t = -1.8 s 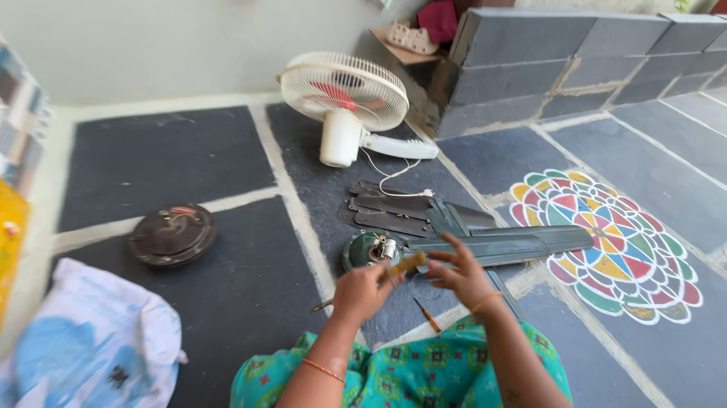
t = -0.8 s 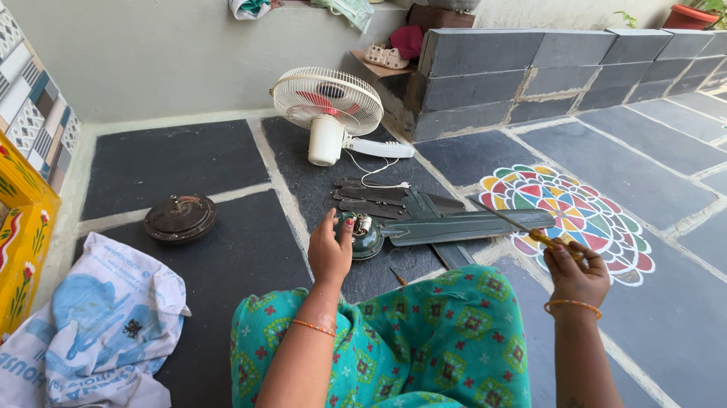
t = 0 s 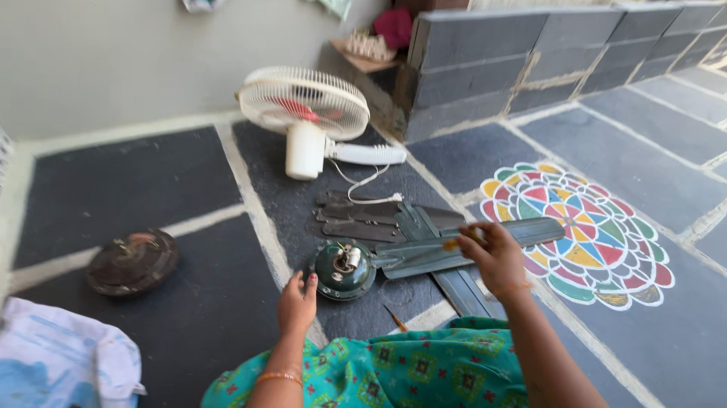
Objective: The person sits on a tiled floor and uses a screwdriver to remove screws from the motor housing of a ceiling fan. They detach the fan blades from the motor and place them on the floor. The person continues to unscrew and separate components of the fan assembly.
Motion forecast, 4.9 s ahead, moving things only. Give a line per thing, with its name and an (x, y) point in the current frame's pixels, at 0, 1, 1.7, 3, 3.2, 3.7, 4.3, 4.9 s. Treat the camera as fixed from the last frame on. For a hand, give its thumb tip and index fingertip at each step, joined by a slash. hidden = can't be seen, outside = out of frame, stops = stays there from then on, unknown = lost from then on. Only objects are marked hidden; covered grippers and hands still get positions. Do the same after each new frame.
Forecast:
screwdriver with amber-yellow handle: (448, 245) (392, 211) stops
left hand: (315, 279)/(300, 274) (346, 283)/(321, 262) stops
right hand: (462, 239)/(468, 227) (394, 201)/(401, 193) (402, 196)/(411, 190) (411, 198)/(409, 185) (411, 198)/(410, 185) (409, 199)/(407, 187) stops

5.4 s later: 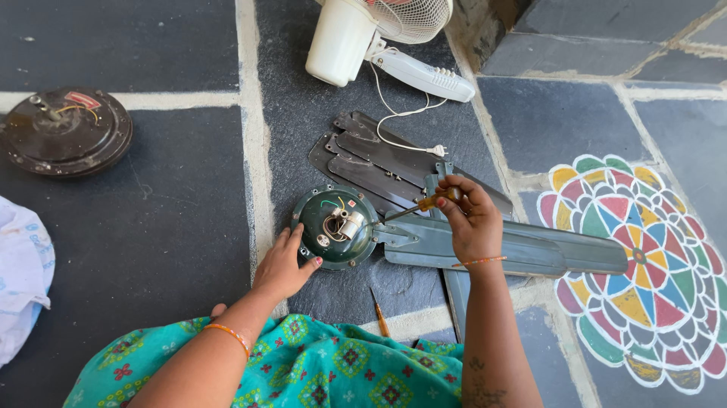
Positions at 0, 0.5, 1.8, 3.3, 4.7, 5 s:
screwdriver with amber-yellow handle: (419, 206) (422, 214) (485, 195) (463, 216) (466, 199) (547, 233)
grey-green fan blade: (475, 247) (475, 247) (483, 249) (470, 318) (458, 324) (458, 324)
left hand: (319, 260)/(299, 223) (320, 257)/(313, 225) (395, 242)/(384, 223) (392, 257)/(392, 238) (380, 252)/(379, 244) (322, 281)/(317, 271)
right hand: (440, 200)/(446, 181) (432, 206)/(439, 185) (505, 183)/(519, 165) (468, 200)/(474, 182) (491, 182)/(502, 169) (636, 234)/(613, 222)

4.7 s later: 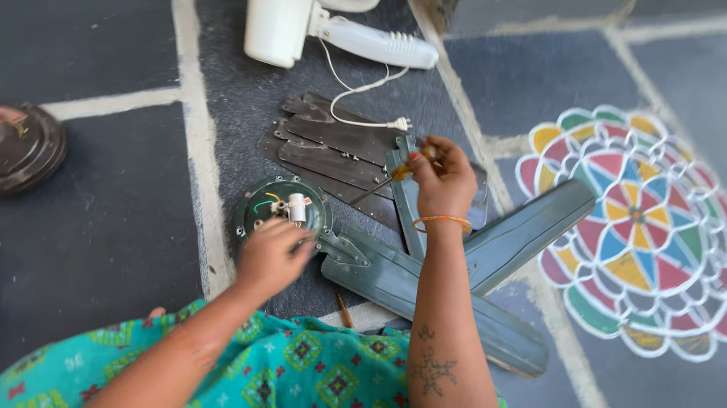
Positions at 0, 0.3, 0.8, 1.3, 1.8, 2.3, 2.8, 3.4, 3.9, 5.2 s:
screwdriver with amber-yellow handle: (394, 176) (478, 202) (456, 315) (431, 407) outside hidden outside outside (418, 328) (414, 216)
dark green ceiling fan motor: (283, 221) (283, 221) (283, 221) (283, 221) (283, 221) (283, 221) (283, 221) (283, 221) (283, 221) (302, 245)
left hand: (309, 245)/(308, 236) (230, 284)/(224, 275) (187, 398)/(184, 378) outside outside/(178, 401) (291, 395)/(295, 385) outside/(236, 396) (314, 367)/(317, 361) (318, 345)/(319, 344) (347, 220)/(346, 222)
right hand: (417, 154)/(429, 137) (572, 192)/(549, 180) (436, 307)/(447, 312) outside/(423, 403) outside unknown

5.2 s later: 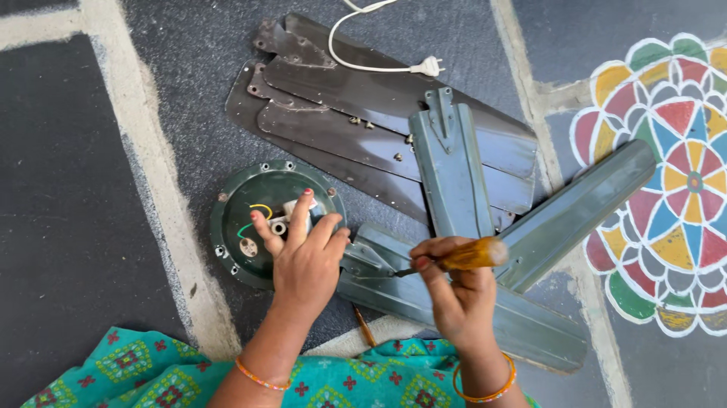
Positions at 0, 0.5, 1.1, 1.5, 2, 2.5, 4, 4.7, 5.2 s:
right hand: (423, 261)/(433, 253) (435, 260)/(449, 249) (428, 261)/(442, 248) stops

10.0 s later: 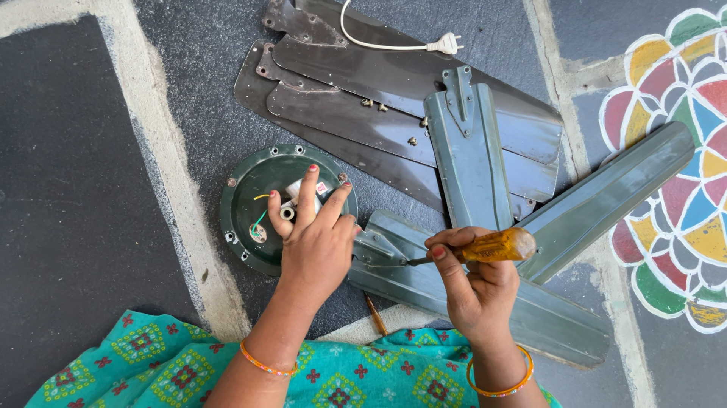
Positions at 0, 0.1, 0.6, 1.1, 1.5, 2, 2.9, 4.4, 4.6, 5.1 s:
screwdriver with amber-yellow handle: (454, 254) (452, 253) (452, 256) (442, 275) (426, 284) (414, 270) (408, 267) (402, 310) (403, 297) (397, 303)
dark green ceiling fan motor: (287, 211) (287, 210) (287, 216) (287, 234) (286, 234) (284, 229) (284, 226) stops
left hand: (359, 230)/(348, 230) (355, 227)/(350, 230) (349, 232)/(344, 234) (348, 251)/(341, 251) (345, 256)/(342, 247) (349, 254)/(342, 236) (351, 248)/(341, 239) stops
right hand: (438, 249)/(447, 244) (437, 248)/(443, 244) (435, 251)/(441, 246) (429, 280)/(440, 256) (417, 289)/(436, 265) (405, 275)/(422, 255) (392, 272)/(410, 249) (433, 296)/(458, 259) (423, 283)/(460, 249) (435, 293)/(464, 266)

